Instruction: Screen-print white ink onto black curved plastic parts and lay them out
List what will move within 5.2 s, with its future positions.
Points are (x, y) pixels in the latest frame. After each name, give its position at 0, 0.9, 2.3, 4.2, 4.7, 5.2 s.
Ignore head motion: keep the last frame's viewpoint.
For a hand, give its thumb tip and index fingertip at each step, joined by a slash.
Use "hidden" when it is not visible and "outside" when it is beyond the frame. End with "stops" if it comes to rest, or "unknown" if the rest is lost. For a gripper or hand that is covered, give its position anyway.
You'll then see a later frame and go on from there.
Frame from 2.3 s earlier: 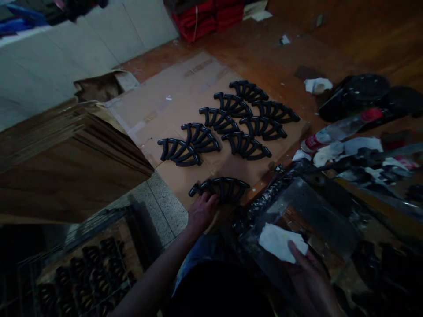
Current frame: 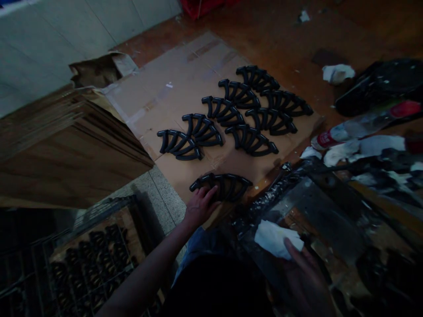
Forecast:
white wiping tissue: (278, 240) (284, 251) (270, 246) outside hidden hidden
black curved plastic part: (230, 186) (228, 184) (251, 245) hidden hidden hidden
left hand: (218, 202)/(216, 187) (231, 194)/(227, 191) (251, 250)/(250, 244) unknown
right hand: (287, 239)/(283, 229) (294, 251)/(290, 245) (270, 261)/(258, 236) outside unknown

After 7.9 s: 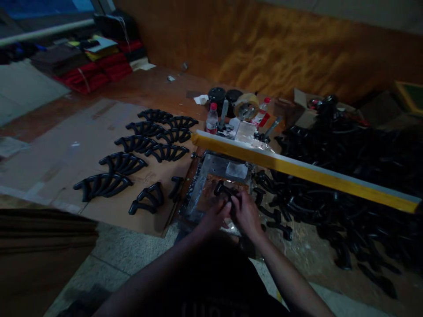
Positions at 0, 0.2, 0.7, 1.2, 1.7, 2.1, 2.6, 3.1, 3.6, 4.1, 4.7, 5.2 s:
white wiping tissue: (237, 170) (237, 170) (237, 170) (237, 166) (206, 197) (207, 197) (247, 201) (248, 192) (239, 195) (235, 197) (240, 198) (235, 199)
black curved plastic part: (225, 191) (225, 192) (211, 194) (206, 202) (201, 207) (202, 207) (209, 201) hidden hidden hidden hidden hidden
black curved plastic part: (176, 186) (176, 186) (176, 186) (176, 186) (176, 186) (176, 186) (176, 186) (175, 183) (167, 175) (147, 175) (175, 172) (176, 175)
left hand: (232, 204)/(232, 203) (231, 199)/(232, 201) (214, 202)/(213, 195) (206, 211)/(205, 204) (206, 211)/(205, 207) (205, 210)/(204, 208) (212, 207)/(213, 202) (182, 183)/(176, 182) (171, 179)/(168, 180) (153, 179)/(152, 184) (179, 176)/(177, 174) (162, 189)/(158, 190)
right hand: (233, 197)/(234, 199) (231, 205)/(232, 206) (239, 184)/(238, 181) (240, 168)/(242, 166) (211, 207)/(201, 198) (210, 210)/(202, 199) (252, 194)/(249, 192) (251, 190)/(251, 187) (240, 192)/(240, 189) (235, 194)/(236, 191) (239, 196)/(241, 192) (235, 197)/(237, 192)

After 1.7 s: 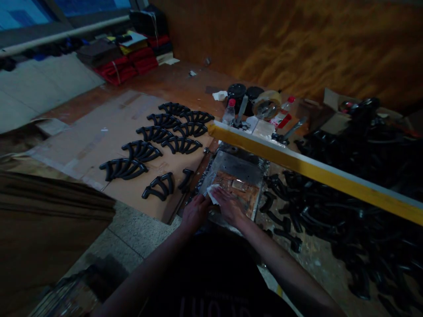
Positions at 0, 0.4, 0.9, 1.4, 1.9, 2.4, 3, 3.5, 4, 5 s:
white wiping tissue: (214, 193) (214, 193) (256, 203) (258, 194) (248, 196) (244, 197) (248, 199) (244, 199) stops
black curved plastic part: (208, 203) (209, 202) (217, 197) hidden hidden hidden hidden hidden hidden hidden
black curved plastic part: (186, 178) (186, 178) (186, 178) (185, 175) (180, 166) (162, 163) (187, 165) stops
black curved plastic part: (170, 181) (170, 181) (170, 181) (170, 181) (170, 181) (170, 181) (170, 181) (168, 174) (166, 162) (169, 163)
left hand: (213, 206)/(212, 203) (211, 206)/(211, 204) (219, 204)/(220, 199) (192, 176)/(186, 175) (182, 171)/(180, 172) (166, 168)/(165, 172) (190, 170)/(189, 167) (173, 179)/(169, 180) (173, 166)/(168, 170) (173, 167)/(171, 172)
right hand: (218, 204)/(209, 193) (216, 207)/(210, 194) (262, 197)/(259, 194) (261, 192)/(262, 189) (250, 193)/(250, 190) (244, 194)/(246, 191) (248, 197)/(250, 193) (244, 197)/(247, 193) stops

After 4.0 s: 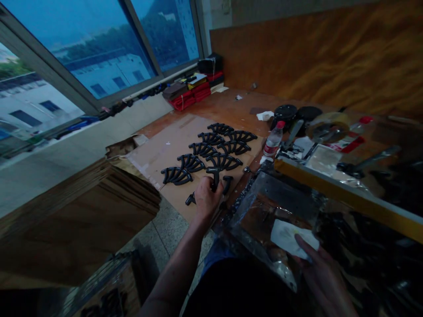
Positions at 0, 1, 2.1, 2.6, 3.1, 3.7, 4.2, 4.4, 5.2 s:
white wiping tissue: (293, 240) (293, 240) (258, 221) (255, 226) (294, 244) (298, 233) (291, 227) (278, 220) (251, 227)
black curved plastic part: (214, 179) (216, 180) (247, 224) (247, 228) (255, 224) hidden hidden hidden hidden
black curved plastic part: (202, 196) (202, 196) (202, 196) (202, 196) (202, 196) (202, 194) (216, 193) (248, 222) (243, 231)
left hand: (218, 182)/(214, 186) (218, 184)/(215, 188) (247, 233)/(248, 231) (246, 233)/(247, 232) (250, 233)/(250, 229) (209, 193)/(201, 192) (220, 200)/(216, 196) (247, 229)/(249, 224) (244, 230)/(247, 230)
right hand: (294, 237)/(296, 232) (294, 236)/(296, 233) (263, 229)/(251, 213) (261, 239)/(250, 221) (302, 239)/(291, 235) (303, 230)/(299, 224) (293, 226)/(289, 222) (279, 222)/(276, 216) (260, 239)/(246, 221)

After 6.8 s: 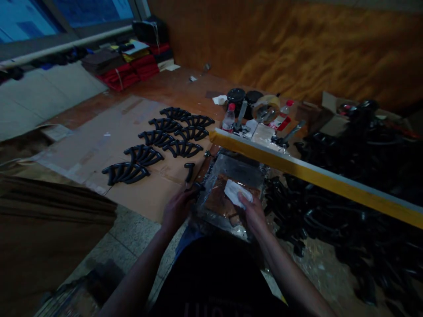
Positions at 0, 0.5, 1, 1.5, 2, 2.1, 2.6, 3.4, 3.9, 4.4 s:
white wiping tissue: (237, 194) (213, 203) (215, 204) (241, 211) (275, 221) (288, 219) (310, 176) hidden hidden hidden
printing screen with yellow-edged metal frame: (289, 158) (289, 158) (289, 158) (289, 158) (289, 158) (289, 158) (289, 158) (289, 158) (283, 164) (249, 197)
black curved plastic part: (194, 191) (206, 206) (207, 208) (213, 203) (249, 208) (268, 211) hidden hidden hidden hidden
black curved plastic part: hidden hidden hidden hidden hidden hidden hidden (348, 201) (237, 194) hidden
left hand: (191, 199)/(191, 193) (205, 211)/(210, 206) (206, 211)/(210, 208) (205, 211)/(209, 207) (236, 216)/(240, 209) (252, 218)/(257, 212) (235, 208)/(236, 208) (217, 190)/(215, 187) (216, 144)/(216, 147) (213, 181)/(218, 182)
right hand: (238, 192)/(236, 190) (213, 209)/(207, 196) (219, 213)/(209, 201) (245, 208)/(237, 203) (280, 218)/(277, 215) (291, 218)/(289, 215) (312, 176)/(314, 172) (346, 207)/(335, 204) (242, 200)/(235, 193) (288, 195)/(286, 191)

